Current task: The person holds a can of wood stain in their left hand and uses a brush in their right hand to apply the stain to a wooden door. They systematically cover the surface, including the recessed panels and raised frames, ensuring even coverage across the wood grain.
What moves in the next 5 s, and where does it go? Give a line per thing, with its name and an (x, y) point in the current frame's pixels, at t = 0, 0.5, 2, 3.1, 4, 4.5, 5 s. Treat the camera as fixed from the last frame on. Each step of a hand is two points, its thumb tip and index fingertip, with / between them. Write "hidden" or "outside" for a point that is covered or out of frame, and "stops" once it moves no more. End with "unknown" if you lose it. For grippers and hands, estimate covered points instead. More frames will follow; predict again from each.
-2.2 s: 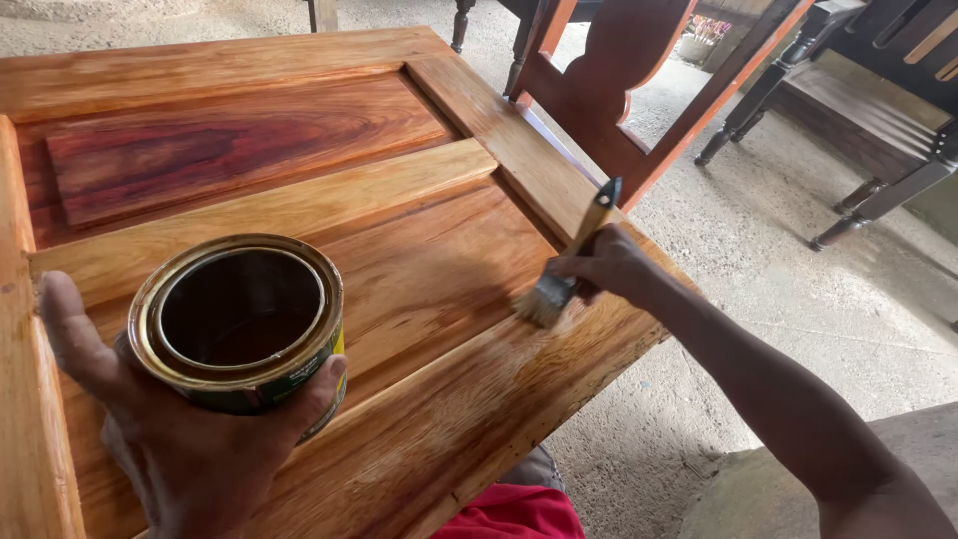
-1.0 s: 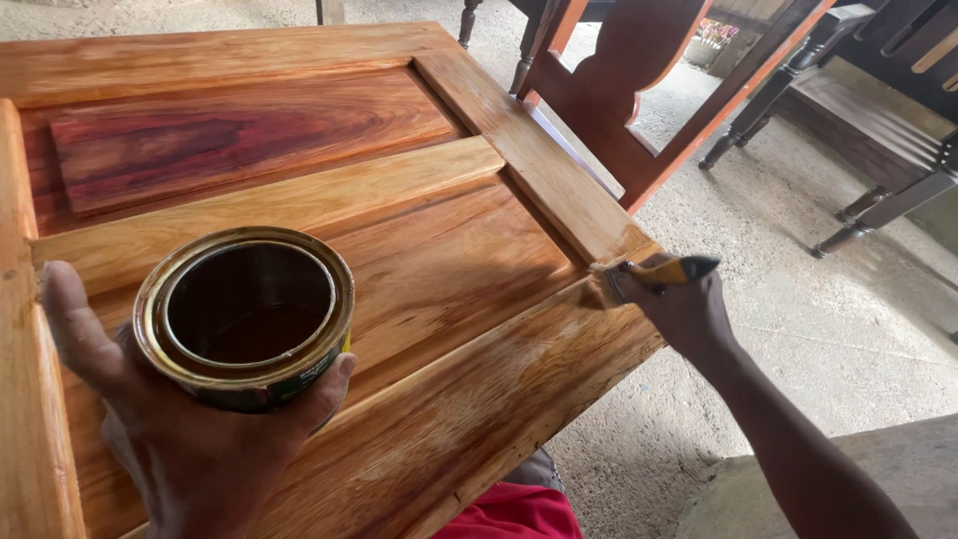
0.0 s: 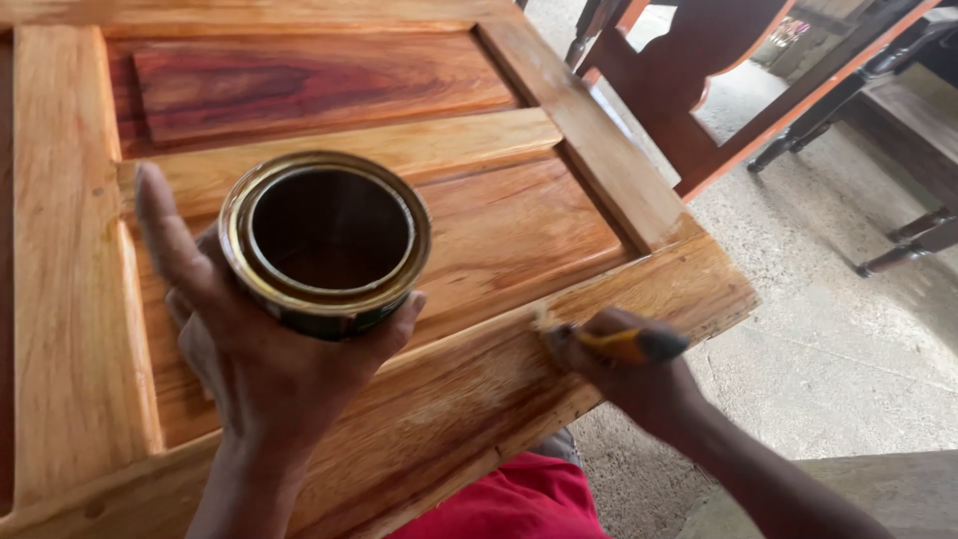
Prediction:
green and yellow wood stain can: (326, 246) (323, 243) (312, 232) (277, 220) (288, 218) (246, 207) (247, 210)
yellow-handled paintbrush: (602, 341) (578, 352) (453, 412) (558, 277) (635, 245) (646, 243) (573, 231)
left hand: (401, 287)/(139, 206) (401, 282)/(143, 204) (390, 271)/(127, 190) (352, 269)/(100, 212) (350, 258)/(131, 206) (319, 271)/(170, 228) (317, 258)/(214, 216)
right hand: (569, 353)/(586, 354) (546, 381)/(552, 371) (404, 435)/(440, 418) (540, 306)/(541, 297) (616, 260)/(616, 256) (630, 263)/(622, 246) (571, 272)/(578, 259)

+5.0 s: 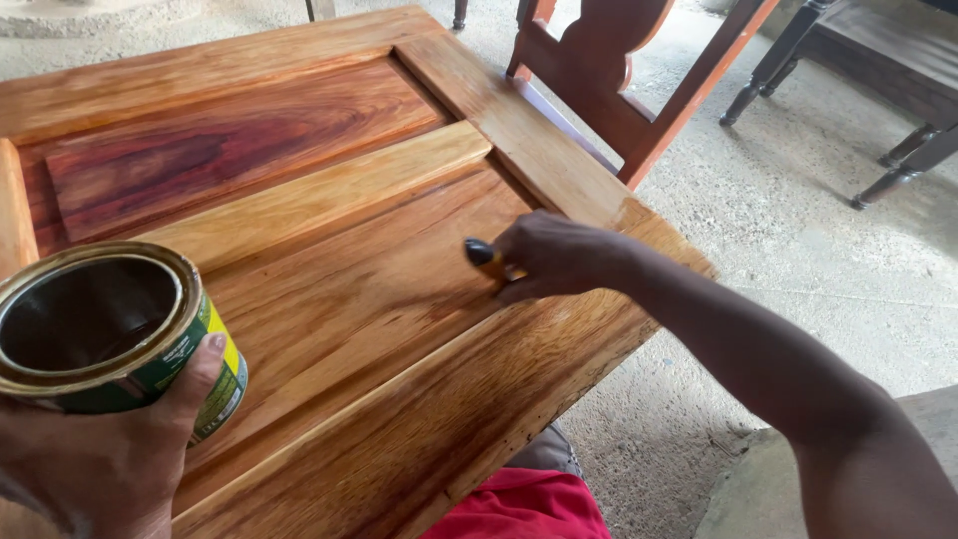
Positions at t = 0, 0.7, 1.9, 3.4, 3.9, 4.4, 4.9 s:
green and yellow wood stain can: (117, 338) (104, 333) (91, 352) (52, 332) (14, 362) (35, 357) (22, 357)
yellow-handled paintbrush: (493, 264) (574, 226) (540, 200) (495, 375) (483, 315) (295, 474) (488, 325)
left hand: (208, 364)/(82, 354) (221, 355)/(78, 337) (191, 370)/outside (163, 379)/outside (145, 395)/outside (167, 350)/outside (167, 344)/outside
right hand: (499, 306)/(506, 290) (560, 248)/(574, 241) (517, 220)/(540, 217) (453, 400)/(470, 398) (456, 342)/(459, 336) (289, 497)/(263, 486) (458, 353)/(466, 341)

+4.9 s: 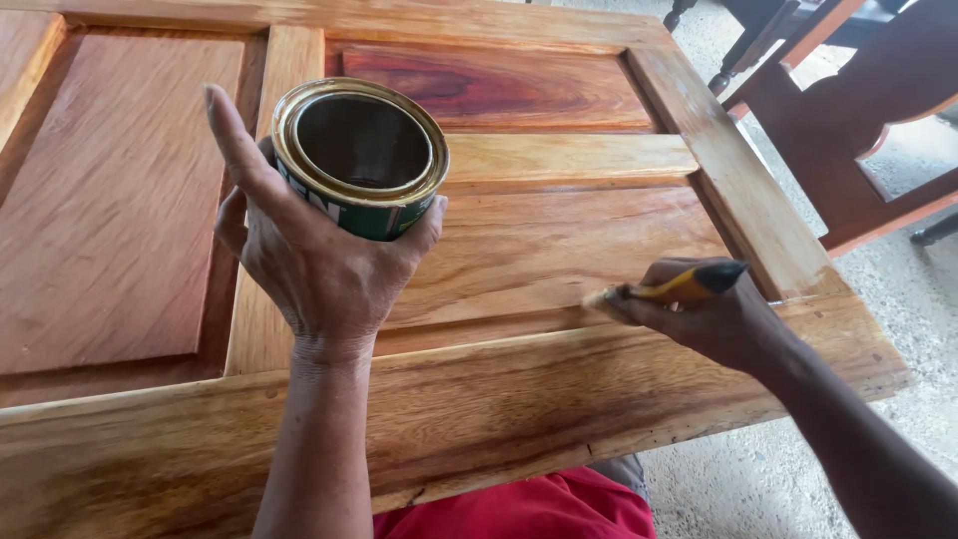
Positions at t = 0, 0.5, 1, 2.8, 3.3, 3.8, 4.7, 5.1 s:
green and yellow wood stain can: (361, 157) (368, 147) (401, 175) hidden hidden (561, 140) (650, 162) (652, 162)
yellow-handled paintbrush: (663, 290) (491, 287) (795, 249) (706, 150) (753, 185) (784, 261) (653, 180) (692, 161)
left hand: (430, 192)/(212, 127) (418, 207)/(247, 137) (451, 210)/(288, 103) unknown
right hand: (623, 306)/(632, 300) (473, 299)/(485, 293) (761, 248)/(771, 254) (694, 145)/(707, 162) (728, 176)/(727, 192) (773, 256)/(763, 239) (666, 184)/(665, 182) (681, 164)/(695, 167)

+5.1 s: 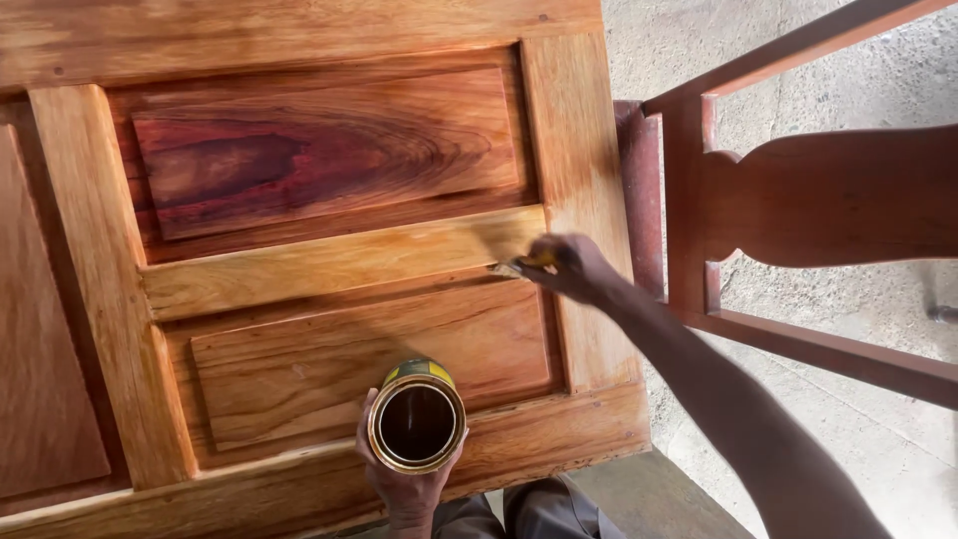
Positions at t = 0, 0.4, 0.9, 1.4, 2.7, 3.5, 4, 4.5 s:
green and yellow wood stain can: (416, 416) (414, 415) (413, 419) (481, 404) (497, 416) (508, 396) (529, 402) (529, 395)
yellow-handled paintbrush: (531, 264) (566, 349) (578, 290) (617, 406) (605, 418) (644, 419) (610, 293) (631, 408)
left hand: (464, 426)/(372, 401) (462, 425)/(372, 399) (461, 436)/(368, 408) (506, 422)/(432, 382) (524, 441)/(464, 396) (530, 430)/(444, 395) (563, 436)/(465, 379) (559, 428)/(488, 376)
right hand: (518, 271)/(533, 270) (559, 355)/(563, 355) (558, 295)/(563, 295) (575, 403)/(583, 392) (580, 418)/(586, 413) (638, 414)/(629, 399) (605, 300)/(608, 292) (627, 408)/(626, 399)

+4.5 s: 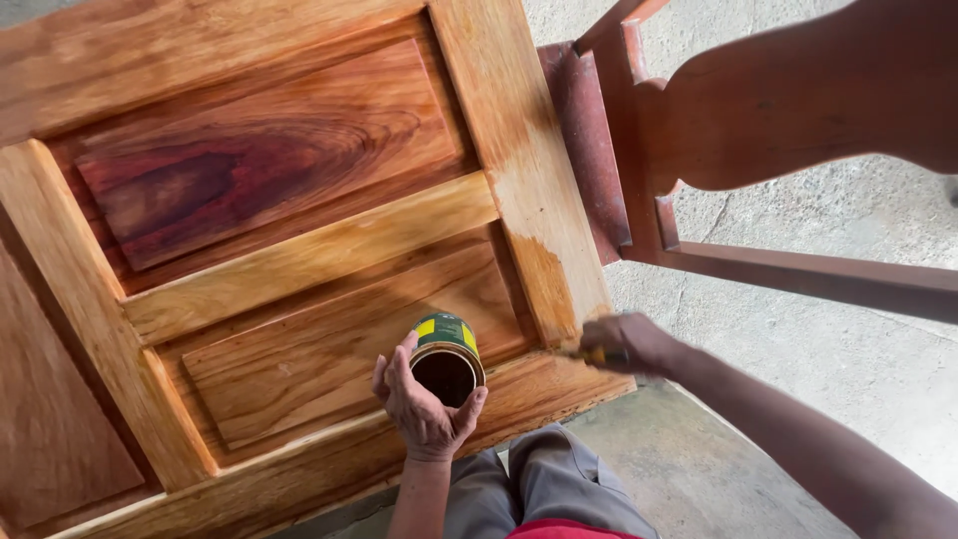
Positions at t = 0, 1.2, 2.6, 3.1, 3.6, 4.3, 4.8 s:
green and yellow wood stain can: (445, 361) (441, 360) (450, 350) (450, 355) (448, 355) (440, 353) (425, 357)
yellow-handled paintbrush: (588, 355) (507, 158) (625, 353) (597, 304) (601, 377) (573, 346) (513, 276)
left hand: (482, 388)/(396, 348) (487, 377)/(398, 342) (486, 370)/(401, 334) (486, 369)/(403, 335) (487, 367)/(404, 332) (487, 362)/(405, 328) (473, 360)/(400, 329)
right hand: (584, 355)/(582, 347) (507, 173)/(511, 160) (619, 352)/(616, 339) (594, 312)/(598, 305) (601, 383)/(589, 371) (563, 341)/(562, 337) (503, 277)/(513, 280)

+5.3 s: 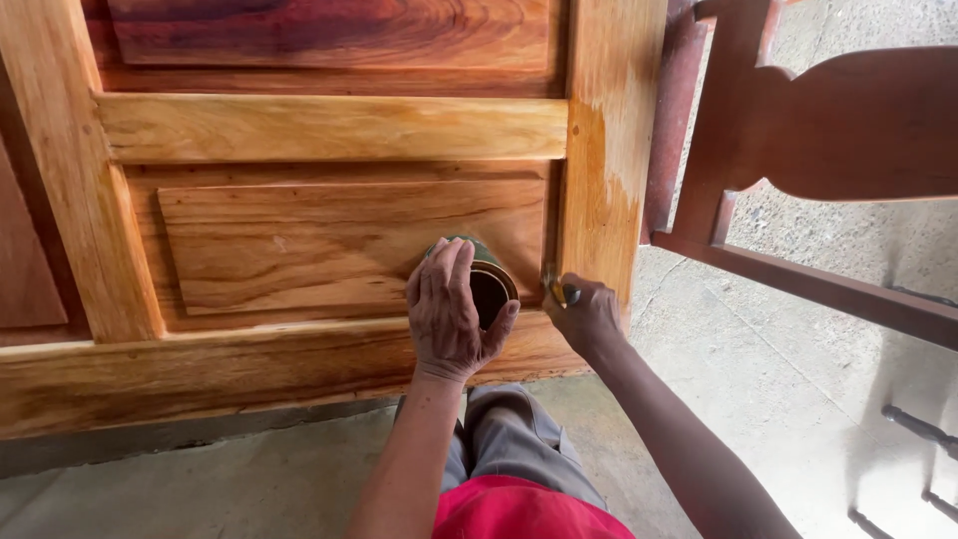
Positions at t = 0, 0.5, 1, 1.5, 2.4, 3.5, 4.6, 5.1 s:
green and yellow wood stain can: (479, 283) (483, 283) (488, 285) (493, 279) (482, 280) (507, 282) (522, 275) (522, 271)
yellow-handled paintbrush: (560, 290) (544, 259) (551, 277) (599, 288) (542, 269) (658, 326) (677, 179) (689, 130)
left hand: (514, 300)/(465, 247) (517, 299)/(467, 247) (520, 299)/(469, 246) (524, 297)/(472, 245) (516, 294)/(467, 243) (531, 296)/(483, 242) (546, 296)/(495, 237) (546, 295)/(494, 236)
right hand: (550, 295)/(563, 298) (537, 284)/(545, 285) (547, 292)/(553, 287) (574, 297)/(593, 304) (536, 287)/(541, 281) (648, 336)/(651, 330) (661, 189)/(671, 181) (671, 139)/(687, 138)

